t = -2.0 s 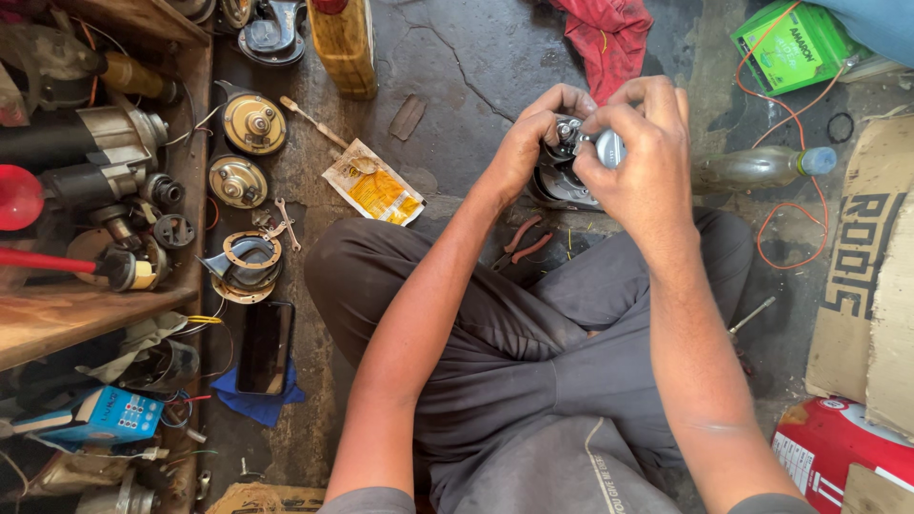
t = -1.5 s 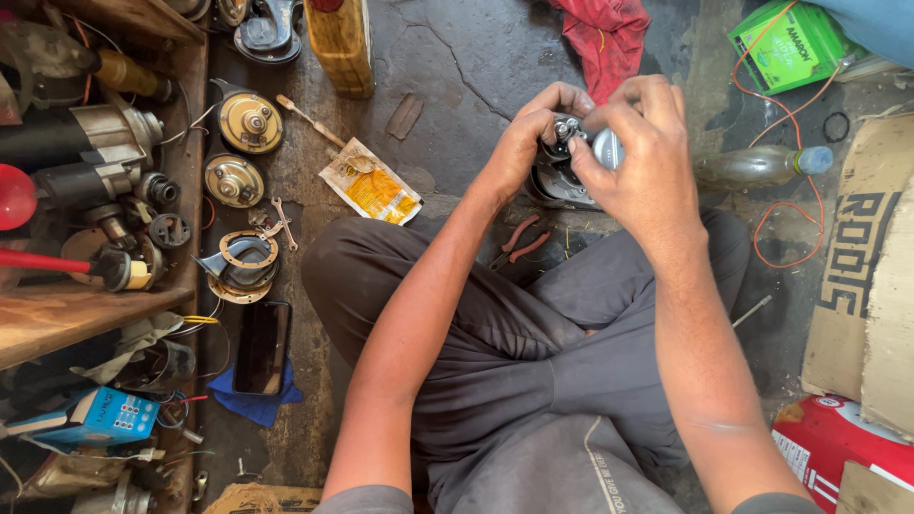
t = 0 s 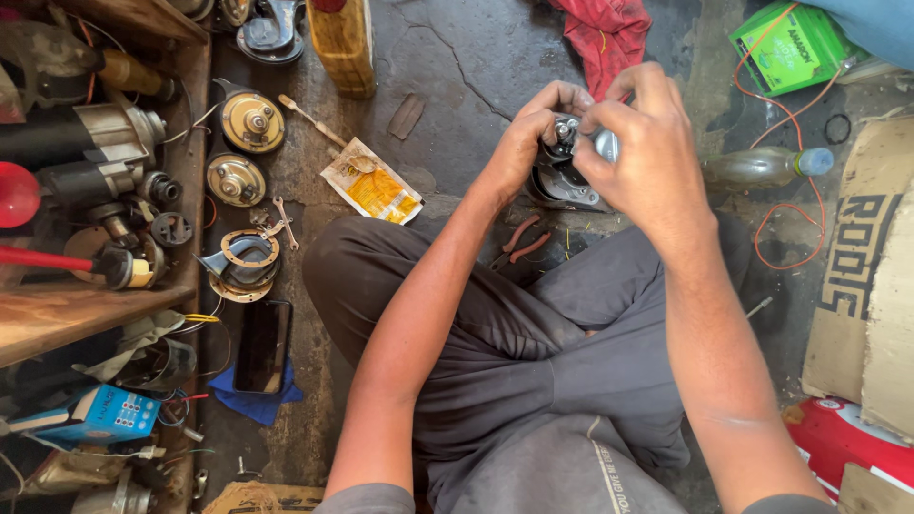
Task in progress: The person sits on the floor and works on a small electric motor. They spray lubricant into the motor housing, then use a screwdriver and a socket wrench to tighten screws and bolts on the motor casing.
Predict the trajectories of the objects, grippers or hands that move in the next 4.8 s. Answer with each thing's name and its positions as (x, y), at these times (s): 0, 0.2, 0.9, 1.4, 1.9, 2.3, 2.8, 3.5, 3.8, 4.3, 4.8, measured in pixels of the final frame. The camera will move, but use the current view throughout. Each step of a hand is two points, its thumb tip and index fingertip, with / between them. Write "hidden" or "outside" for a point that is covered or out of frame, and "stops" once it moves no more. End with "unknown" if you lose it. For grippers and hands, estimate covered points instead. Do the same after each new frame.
starter motor with silver end cap: (580, 154) (582, 153) (595, 156) stops
long T-handle socket wrench: hidden hidden hidden hidden hidden (733, 339) (820, 295) (741, 119) (742, 104) (682, 99) (693, 103)
left hand: (550, 132)/(585, 108) (550, 131)/(584, 108) (562, 144)/(563, 118) (576, 149)/(583, 123) (575, 147)/(585, 125) (573, 147)/(579, 124) (567, 159)/(583, 122) (582, 185)/(585, 137) (581, 187)/(588, 132) (599, 191)/(569, 106) (602, 189)/(568, 109)
right hand: (586, 143)/(596, 133) (582, 142)/(594, 129) (652, 112)/(646, 99) (598, 250)/(595, 242) (727, 331)/(726, 325) (737, 373)/(751, 358) outside (851, 173)/(813, 159) (866, 135)/(828, 134) (904, 17)/(851, 61) outside/(898, 57)

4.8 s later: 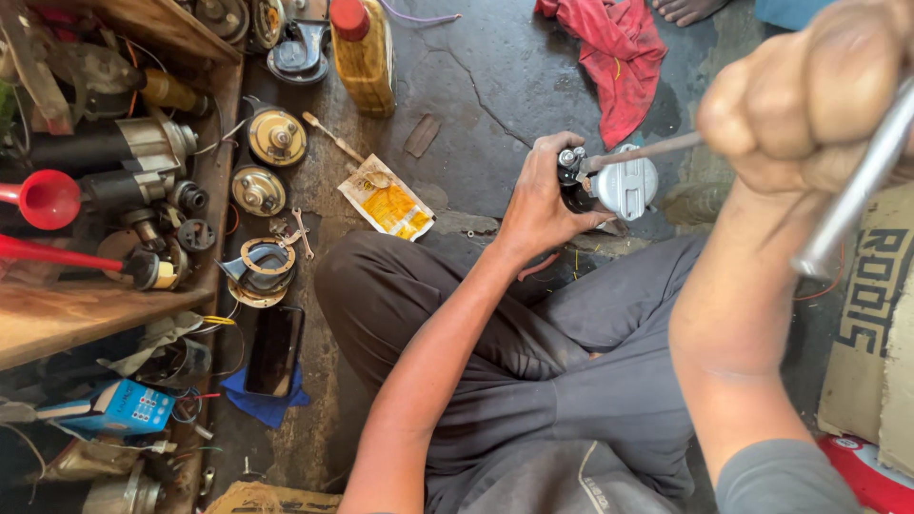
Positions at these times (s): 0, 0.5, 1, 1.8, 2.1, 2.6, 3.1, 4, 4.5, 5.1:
starter motor with silver end cap: (608, 184) (608, 187) (610, 184) (610, 185) (609, 187) (609, 189) (578, 177) (610, 186) stops
long T-handle socket wrench: (685, 143) (756, 114) (740, 128) (727, 142) (727, 147) (736, 122) (680, 132) (719, 142) (719, 135) (706, 141)
left hand: (608, 214)/(575, 136) (599, 220)/(572, 127) (599, 219)/(570, 139) (599, 221)/(570, 143) (598, 220)/(570, 142) (594, 219)/(576, 143) (586, 217)/(573, 132) (609, 221)/(577, 144) (602, 224)/(580, 136) (585, 224)/(567, 151)
right hand: (913, 134)/(883, 109) (869, 163)/(836, 151) (852, 169)/(843, 159) (824, 173)/(812, 166) (819, 154)/(803, 151) (779, 141)/(765, 138) (728, 152)/(718, 145) (905, 164)/(802, 165) outside/(818, 139) outside/(817, 141)

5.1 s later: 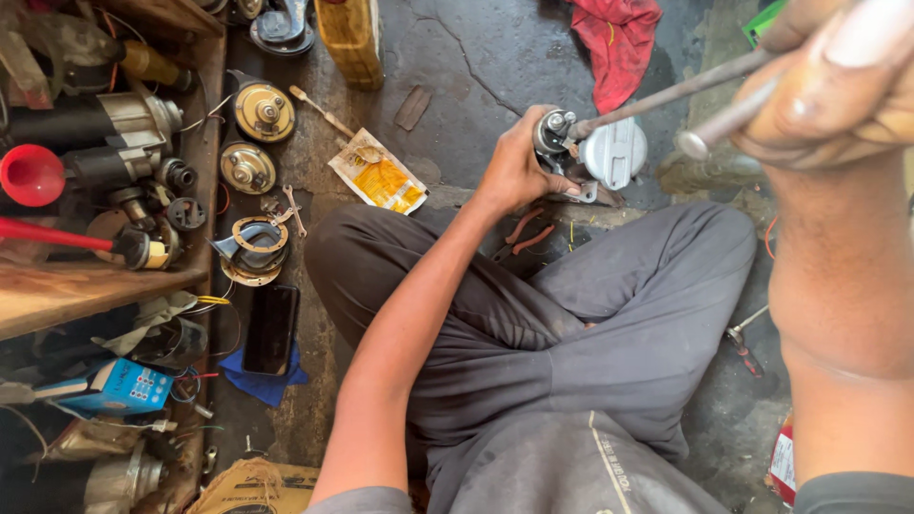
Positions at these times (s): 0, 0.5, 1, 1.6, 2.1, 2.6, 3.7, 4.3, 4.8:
long T-handle socket wrench: (697, 84) (724, 302) (632, 335) (697, 198) (698, 201) (784, 336) hidden (750, 300) (750, 300)
left hand: (579, 192)/(559, 116) (573, 189)/(561, 120) (578, 187)/(593, 102) (573, 188)/(610, 116) (571, 187)/(611, 115) (560, 111)/(592, 103) (562, 92)/(572, 104) (609, 117)/(615, 104) (578, 191)/(622, 100)
right hand: outside/(810, 78) outside/(905, 226) (649, 378)/(636, 334) (727, 258)/(726, 226) (726, 264)/(723, 237) (775, 340)/(751, 355) (571, 182)/(602, 100) (597, 176)/(600, 166) (601, 156)/(616, 143)

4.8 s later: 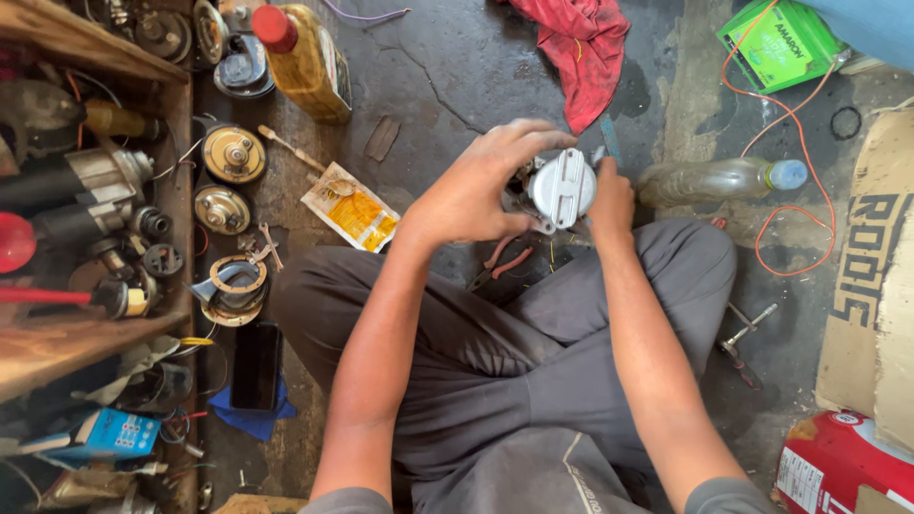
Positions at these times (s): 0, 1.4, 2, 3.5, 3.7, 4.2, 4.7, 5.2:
left hand: (535, 228)/(569, 139) (538, 225)/(552, 150) (557, 242)/(574, 145) (528, 228)/(544, 139) (534, 232)/(545, 138) stops
right hand: (577, 174)/(592, 159) (588, 221)/(587, 146) (586, 164)/(620, 114) (568, 238)/(557, 219) (565, 237)/(556, 217) (565, 238)/(557, 217) (563, 241)/(557, 217) (555, 232)/(579, 223)

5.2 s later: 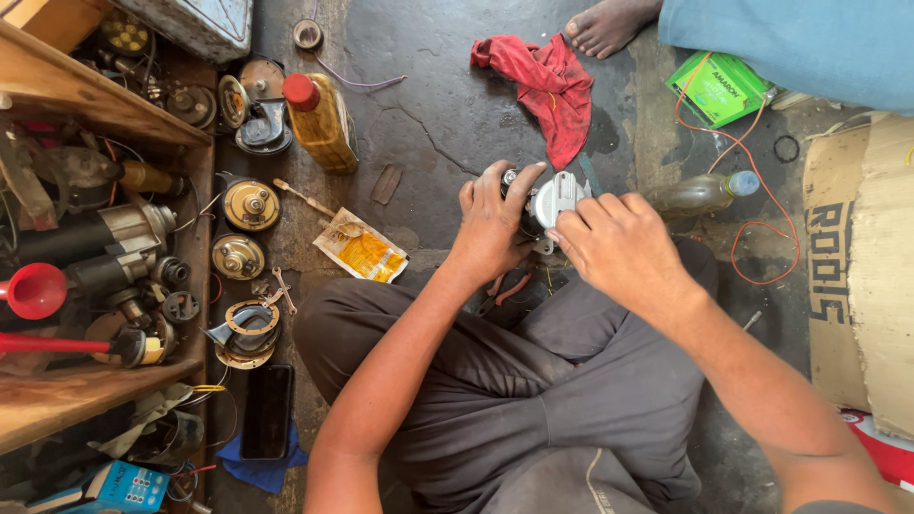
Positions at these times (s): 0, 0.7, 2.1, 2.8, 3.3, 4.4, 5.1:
long thin dark bolt: hidden hidden hidden (633, 226) (614, 224) (636, 217) (640, 260)
left hand: (535, 250)/(538, 165) (536, 252)/(539, 164) (571, 228)/(542, 147) (559, 248)/(571, 169) (538, 248)/(546, 148) (532, 255)/(522, 179) (585, 277)/(573, 259)
right hand: (556, 241)/(577, 231) (562, 240)/(581, 228) (545, 246)/(543, 236) (634, 222)/(672, 194) (625, 223)/(648, 219) (664, 213)/(699, 207) (700, 257)/(713, 248)

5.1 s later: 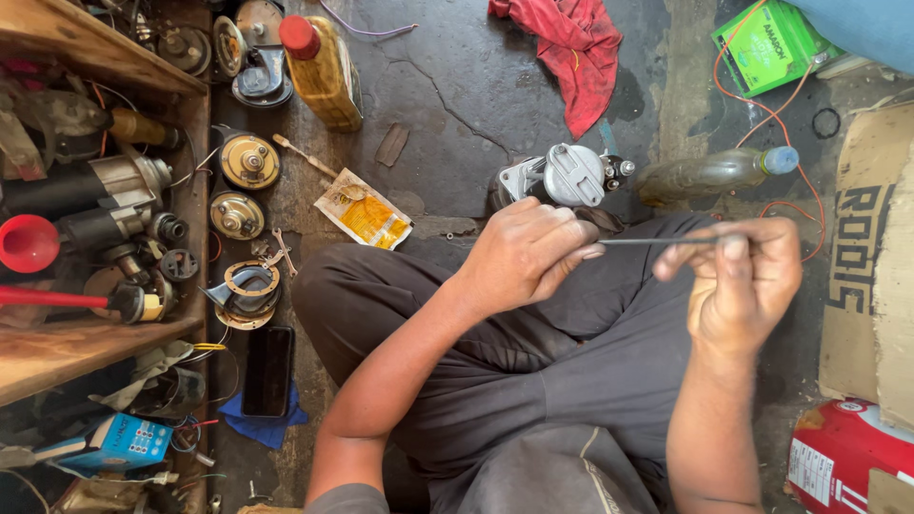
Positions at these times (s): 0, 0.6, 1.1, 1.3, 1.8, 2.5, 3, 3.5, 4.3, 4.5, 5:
red rag: (571, 51) (571, 51) (571, 51) (571, 51) (578, 43) (514, 46) (501, 266) (501, 245) (460, 224) (388, 147) (383, 170)
long thin dark bolt: (660, 241) (636, 252) (638, 247) (634, 257) (669, 242) (691, 233) (557, 278) (546, 287) (619, 288) (722, 266) (630, 196)
left hand: (599, 257)/(587, 237) (591, 232)/(569, 238) (584, 222)/(560, 241) (569, 205)/(540, 246) (531, 32)/outside outside/(513, 17) (480, 266)/(492, 245) (498, 267)/(505, 249) (429, 201)/(445, 191) (408, 145)/(378, 129) (574, 219)/(519, 160)
right hand: (726, 241)/(741, 231) (678, 263)/(699, 249) (666, 261)/(670, 253) (654, 261)/(669, 255) (682, 254)/(696, 246) (693, 248)/(692, 237) (594, 292)/(581, 300) (571, 301)/(569, 314) (621, 288)/(626, 279) (693, 261)/(701, 255) (655, 189)/(672, 184)

